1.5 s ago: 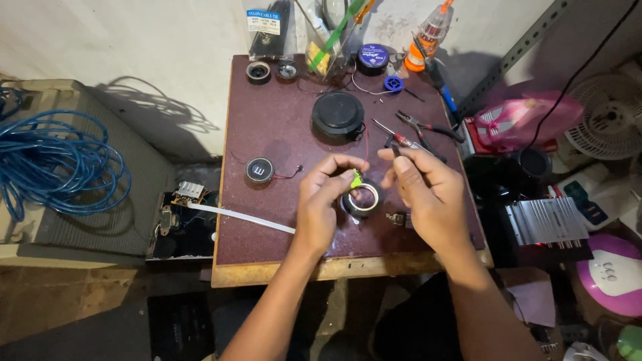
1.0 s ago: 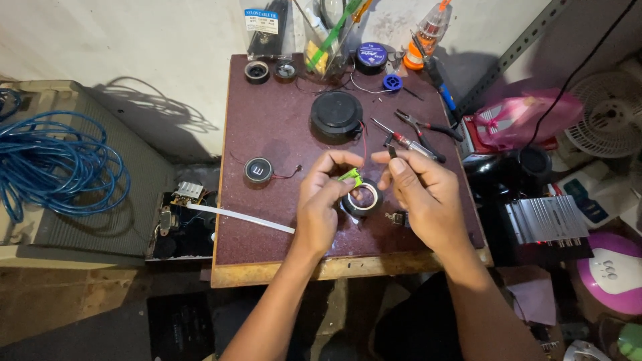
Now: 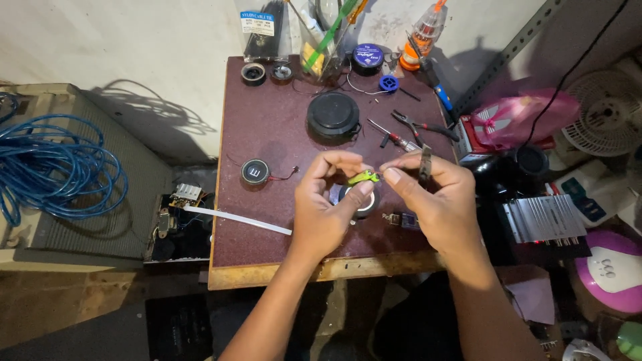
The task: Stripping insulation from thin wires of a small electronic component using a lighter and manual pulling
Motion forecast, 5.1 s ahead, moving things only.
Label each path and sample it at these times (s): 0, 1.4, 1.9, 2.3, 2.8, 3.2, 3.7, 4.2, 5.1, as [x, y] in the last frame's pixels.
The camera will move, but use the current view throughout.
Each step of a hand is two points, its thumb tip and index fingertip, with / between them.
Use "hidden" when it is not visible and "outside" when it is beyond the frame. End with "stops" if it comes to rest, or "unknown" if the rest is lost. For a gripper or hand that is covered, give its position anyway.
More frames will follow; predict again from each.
small green battery pack with thin wires: [362, 178] [357, 177] [365, 177] [370, 193] [363, 201] [357, 204] [358, 194] [335, 194] [334, 190]
slim metal utility knife: [425, 166] [421, 183] [426, 176] [431, 163] [418, 170] [419, 169] hidden hidden hidden
left hand: [373, 184]/[359, 158] [370, 183]/[352, 166] [373, 183]/[362, 159] [375, 179]/[378, 167] [364, 184]/[370, 181] [364, 186]/[369, 183] [357, 179]/[363, 176] stops
right hand: [386, 172]/[386, 170] [378, 176]/[375, 173] [384, 171]/[380, 170] [392, 170]/[390, 168] [378, 173]/[382, 171] [378, 170]/[378, 170] [404, 185]/[371, 172] [379, 184]/[364, 171] [373, 177]/[361, 174]

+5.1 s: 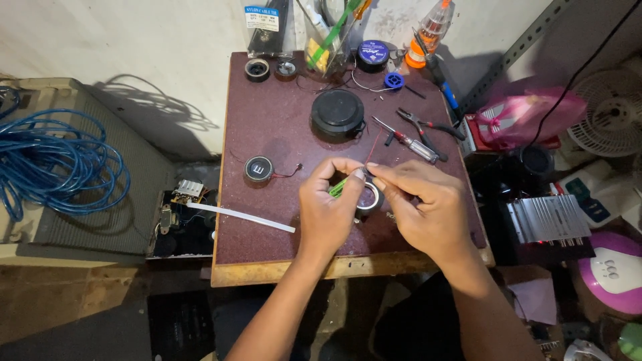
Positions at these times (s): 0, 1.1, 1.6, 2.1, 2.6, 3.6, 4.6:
small green battery pack with thin wires: [339, 188] [361, 191] [374, 184] [378, 189] [372, 183] [344, 166] [337, 168]
slim metal utility knife: hidden [436, 166] [459, 169] [463, 183] [473, 170] hidden hidden
left hand: [361, 174]/[365, 171] [384, 184]/[384, 178] [395, 191]/[385, 168] [394, 196]/[382, 174] [384, 188]/[370, 165] [352, 160]/[331, 141] [328, 151]/[316, 136]
right hand: [379, 175]/[367, 172] [387, 165]/[389, 165] [401, 168]/[401, 166] [394, 181]/[396, 180] [413, 160]/[408, 160] [383, 186]/[390, 165] [380, 205]/[369, 176]

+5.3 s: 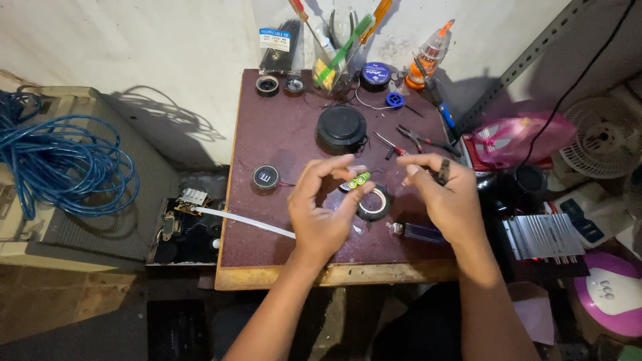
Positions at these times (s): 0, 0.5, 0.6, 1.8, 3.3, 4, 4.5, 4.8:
small green battery pack with thin wires: [358, 180] [364, 185] [367, 186] [371, 192] [325, 168] [367, 198] [363, 200] [353, 179]
slim metal utility knife: [443, 172] [438, 189] [435, 193] hidden hidden hidden hidden hidden
left hand: [376, 184]/[351, 158] [371, 185]/[361, 164] [372, 186]/[365, 166] [379, 190]/[373, 168] [320, 156]/[314, 152] [374, 206]/[373, 190] [365, 206]/[372, 192] [355, 184]/[352, 164]
right hand: [412, 170]/[401, 160] [397, 176]/[392, 161] [392, 180]/[387, 166] [382, 192]/[380, 189] [407, 188]/[402, 183] [395, 186]/[391, 186] [397, 185]/[401, 182] [395, 189]/[399, 188]

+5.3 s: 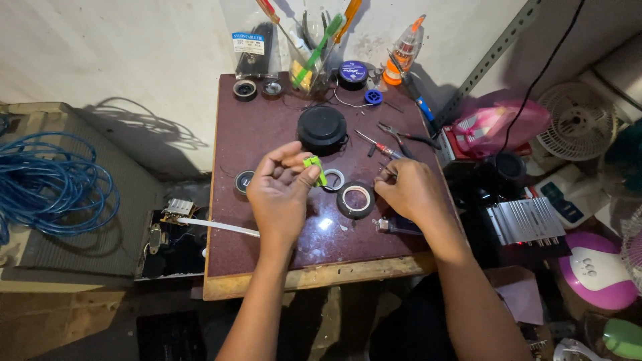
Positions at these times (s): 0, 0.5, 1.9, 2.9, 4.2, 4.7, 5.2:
small green battery pack with thin wires: [315, 169] [270, 156] [303, 167] [306, 166] [351, 185] stops
left hand: [317, 168]/[295, 144] [265, 152]/[238, 140] [314, 168]/[289, 150] [303, 161]/[287, 144] [360, 188]/[359, 167] [359, 189]/[357, 169] [360, 190]/[359, 178]
right hand: [380, 183]/[383, 184] [389, 169]/[389, 157] [350, 144]/[357, 149] [379, 162]/[371, 146] [362, 183]/[369, 174] stops

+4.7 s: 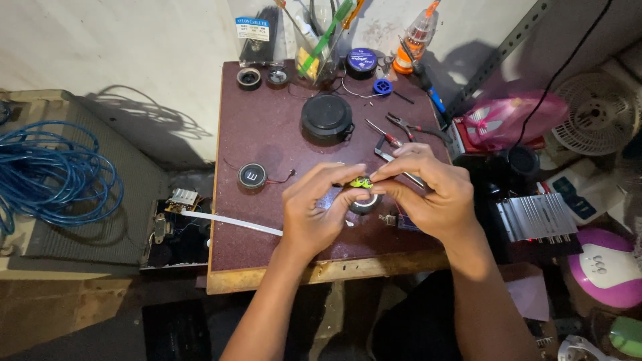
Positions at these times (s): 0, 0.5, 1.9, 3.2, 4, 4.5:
small green battery pack with thin wires: [360, 183] [360, 185] [325, 174] hidden hidden hidden
left hand: [367, 187]/[366, 166] [369, 188]/[368, 175] [332, 177]/[327, 167] [375, 169]/[384, 168] [369, 187]/[375, 184] [369, 196]/[373, 190]
right hand: [369, 181]/[378, 171] [368, 183]/[376, 174] [425, 143]/[425, 128] [386, 162]/[384, 153] [383, 168]/[379, 160] [382, 169]/[380, 177]

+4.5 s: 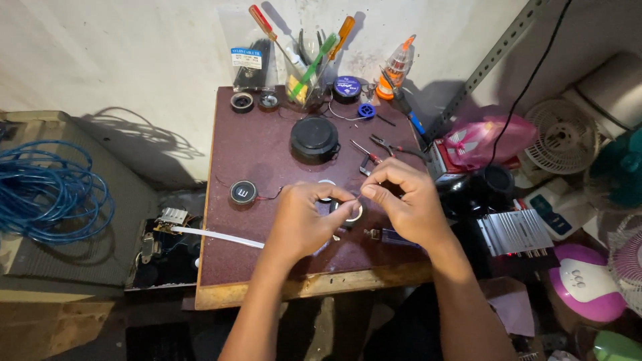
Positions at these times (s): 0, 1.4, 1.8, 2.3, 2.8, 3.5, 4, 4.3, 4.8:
small green battery pack with thin wires: hidden [310, 203] [302, 206] [303, 206] [308, 203] [303, 202] [286, 211] [295, 207] [311, 199]
purple lighter: [393, 237] [393, 237] [392, 236] [396, 217] [435, 160] [388, 189] [401, 181] [397, 172] [382, 194]
left hand: [352, 209]/[356, 204] [348, 200]/[353, 195] [321, 172]/[319, 165] [302, 169]/[307, 162] [328, 174]/[317, 164] [342, 186]/[336, 184] [358, 196]/[360, 193] [342, 183]/[342, 181] [349, 181]/[348, 183]
right hand: [364, 184]/[362, 192] [369, 175]/[367, 182] [395, 243]/[391, 225] [393, 233]/[388, 209] [440, 144]/[435, 134] [352, 190]/[359, 179] [369, 187]/[370, 186] [383, 167]/[370, 180] [384, 166]/[369, 192]

